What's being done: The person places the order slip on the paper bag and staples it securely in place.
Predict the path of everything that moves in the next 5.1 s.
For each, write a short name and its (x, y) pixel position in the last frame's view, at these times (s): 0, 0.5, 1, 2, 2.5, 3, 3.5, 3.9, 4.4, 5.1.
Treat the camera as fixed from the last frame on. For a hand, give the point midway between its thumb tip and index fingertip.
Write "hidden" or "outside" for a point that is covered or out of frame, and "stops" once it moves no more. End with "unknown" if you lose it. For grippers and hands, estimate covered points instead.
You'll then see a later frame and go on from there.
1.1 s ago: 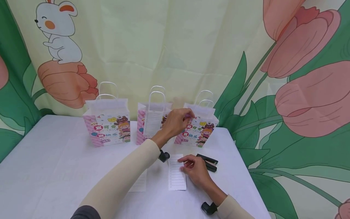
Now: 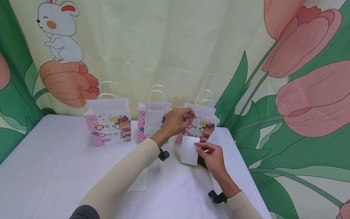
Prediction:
white printed order slip: (190, 150) (194, 143) (195, 137) (194, 132) stops
right hand: (198, 146) (204, 139) (206, 133) (205, 126) (205, 125) (207, 128) (208, 135) (208, 141) (206, 148) (203, 158)

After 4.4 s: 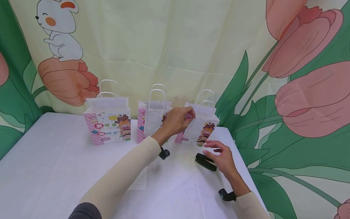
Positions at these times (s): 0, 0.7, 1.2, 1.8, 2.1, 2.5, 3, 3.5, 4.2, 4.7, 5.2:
black stapler: (206, 162) (206, 162) (206, 160) (205, 160) (205, 159) (205, 157) (204, 156) (204, 155) (204, 156) (201, 155) (202, 152)
right hand: (206, 148) (202, 157) (201, 162) (201, 163) (201, 163) (201, 158) (202, 152) (202, 149) (205, 147) (205, 145) (205, 141)

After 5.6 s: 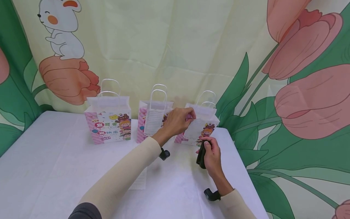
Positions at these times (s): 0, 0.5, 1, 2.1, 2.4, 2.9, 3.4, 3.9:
black stapler: (203, 153) (204, 149) (208, 141) (214, 126) (215, 123) (215, 120) (215, 117) (214, 116)
right hand: (206, 140) (201, 138) (205, 132) (210, 117) (211, 115) (213, 111) (213, 106) (213, 106)

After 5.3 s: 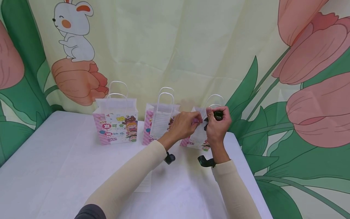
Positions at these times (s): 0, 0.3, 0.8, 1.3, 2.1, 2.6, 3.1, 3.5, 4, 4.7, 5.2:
black stapler: (215, 117) (216, 118) (217, 118) (218, 117) (217, 115) (215, 118) (219, 122) (219, 121) (219, 120) (218, 131) (211, 145)
right hand: (213, 108) (214, 108) (218, 108) (216, 108) (215, 110) (213, 109) (229, 115) (228, 114) (225, 110) (219, 123) (208, 139)

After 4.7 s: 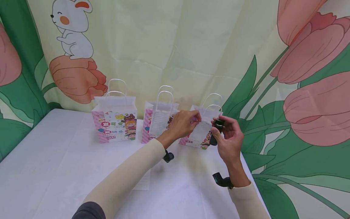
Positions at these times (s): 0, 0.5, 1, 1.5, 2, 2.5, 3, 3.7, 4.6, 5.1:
black stapler: (217, 130) (211, 143) (206, 148) (200, 151) (195, 153) (191, 155) (188, 157) (185, 159) (186, 163) (194, 167)
left hand: (200, 122) (200, 121) (200, 121) (200, 121) (195, 124) (185, 125) (182, 125) (165, 122) (150, 118) (140, 117)
right hand: (218, 122) (207, 138) (200, 144) (193, 148) (188, 152) (185, 154) (182, 158) (179, 160) (177, 165) (174, 161)

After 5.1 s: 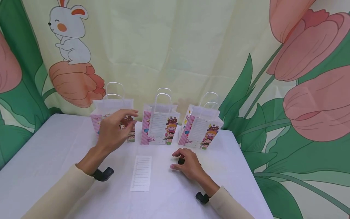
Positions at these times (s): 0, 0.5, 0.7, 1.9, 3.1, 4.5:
left hand: (137, 118) (127, 117) (125, 116) (104, 113) (107, 115) (107, 115)
right hand: (173, 162) (169, 159) (166, 159) (149, 166) (148, 169) (145, 166)

